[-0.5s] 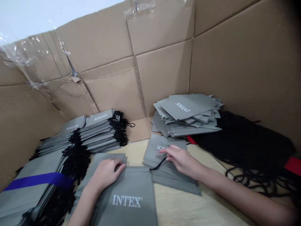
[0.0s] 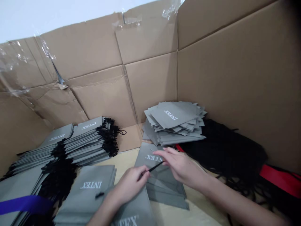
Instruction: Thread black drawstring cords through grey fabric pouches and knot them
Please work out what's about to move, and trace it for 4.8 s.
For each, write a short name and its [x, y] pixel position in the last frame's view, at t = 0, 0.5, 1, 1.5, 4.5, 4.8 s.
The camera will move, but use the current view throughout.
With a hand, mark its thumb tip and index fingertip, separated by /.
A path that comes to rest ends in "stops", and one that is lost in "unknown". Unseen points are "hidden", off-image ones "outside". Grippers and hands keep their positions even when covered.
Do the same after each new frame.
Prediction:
grey INTEX fabric pouch: [134, 210] [132, 192] [132, 195] [135, 189] hidden hidden
black drawstring cord: [155, 167] [145, 163] [139, 168] [133, 159] hidden hidden
left hand: [150, 171]/[150, 180] [139, 163]/[139, 174] [137, 166]/[141, 169] [136, 159]/[138, 171] [145, 183]/[146, 173] [145, 187]/[145, 177]
right hand: [169, 162]/[153, 154] [155, 164]/[148, 160] [142, 177]/[146, 175] [135, 172]/[143, 172] unknown

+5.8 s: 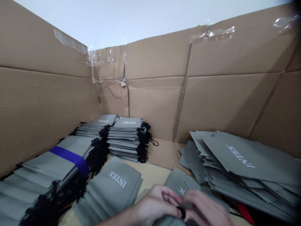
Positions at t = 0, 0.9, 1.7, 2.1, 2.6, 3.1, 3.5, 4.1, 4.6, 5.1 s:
grey INTEX fabric pouch: [167, 222] outside outside outside outside outside outside outside outside outside
black drawstring cord: [182, 212] [171, 201] [174, 201] [173, 192] [177, 201] [179, 202] [180, 204] [177, 202] [180, 199] [181, 197]
left hand: [184, 220]/[181, 202] [175, 207]/[178, 197] [172, 204]/[172, 203] [171, 195]/[171, 196] [179, 204]/[176, 203] [182, 207]/[183, 213] [181, 208]/[186, 216] [177, 204]/[170, 204] [174, 201]/[180, 200] [178, 199]/[183, 204]
right hand: [185, 208]/[181, 203] [178, 203]/[181, 211] [179, 201]/[181, 209] [184, 192]/[178, 196] [178, 196]/[180, 207] [180, 194]/[182, 207] [181, 194]/[181, 208] [178, 194]/[185, 215] [182, 190]/[188, 210] [190, 188]/[184, 198]

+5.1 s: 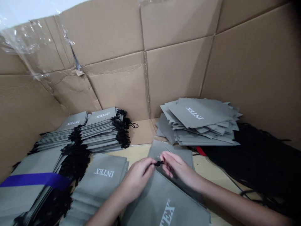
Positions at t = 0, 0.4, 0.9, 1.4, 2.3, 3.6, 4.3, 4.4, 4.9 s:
grey INTEX fabric pouch: [161, 205] [162, 213] [157, 213] [151, 212] [158, 219] [156, 217] [156, 221] [159, 220] [154, 215]
black drawstring cord: [158, 163] [158, 168] [159, 170] [158, 163] [162, 171] [162, 175] [165, 176] [165, 172] [161, 169]
left hand: [155, 166]/[160, 167] [156, 165]/[154, 174] [155, 169]/[155, 179] [158, 162]/[156, 173] [162, 173]/[155, 184] [164, 176]/[158, 188] [169, 179]/[164, 193] [167, 176]/[161, 188] [162, 172]/[164, 179]
right hand: [163, 153]/[161, 162] [155, 170]/[152, 168] [159, 168]/[162, 167] [161, 149]/[155, 154] [160, 163]/[173, 171] [163, 180]/[164, 184] [164, 168]/[166, 181] [165, 163]/[164, 177] [162, 168]/[164, 175]

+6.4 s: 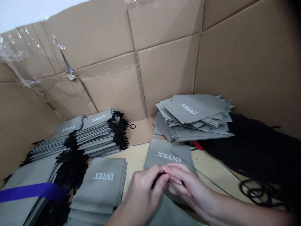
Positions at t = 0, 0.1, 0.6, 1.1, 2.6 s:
grey INTEX fabric pouch: [167, 215] [167, 215] [169, 211] [172, 212] outside
black drawstring cord: [159, 176] [159, 175] [158, 162] [159, 163] [167, 184]
left hand: [166, 176]/[169, 178] [167, 176]/[170, 177] [157, 164]/[159, 165] [160, 163]/[159, 170] [173, 183]/[160, 198]
right hand: [164, 164]/[175, 178] [165, 163]/[174, 174] [162, 150]/[171, 169] [168, 150]/[166, 174] [168, 177]/[189, 197]

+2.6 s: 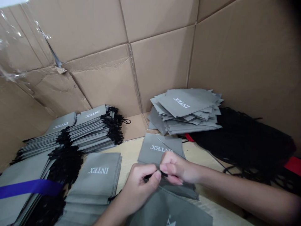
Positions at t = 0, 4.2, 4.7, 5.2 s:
grey INTEX fabric pouch: [167, 210] [94, 174] [100, 175] [100, 175]
black drawstring cord: [158, 173] [114, 170] [117, 173] [120, 176]
left hand: [162, 172]/[151, 186] [109, 183]/[109, 181] [138, 181]/[131, 184] [192, 210]/[182, 211]

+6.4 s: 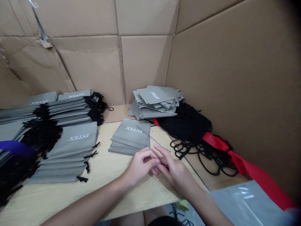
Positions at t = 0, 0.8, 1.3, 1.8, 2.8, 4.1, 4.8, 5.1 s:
black drawstring cord: [158, 160] [121, 152] [131, 167] stops
thin metal threading needle: [151, 137] [151, 137] [144, 132] [138, 135] [132, 137] [132, 140] [133, 136] [134, 132]
left hand: [163, 160]/[159, 165] [64, 115]/[71, 117] [113, 124]/[113, 129] [124, 134]/[123, 127] [117, 136]/[124, 140] [118, 139]/[119, 143] [119, 133]/[120, 137] [115, 130]/[113, 122]

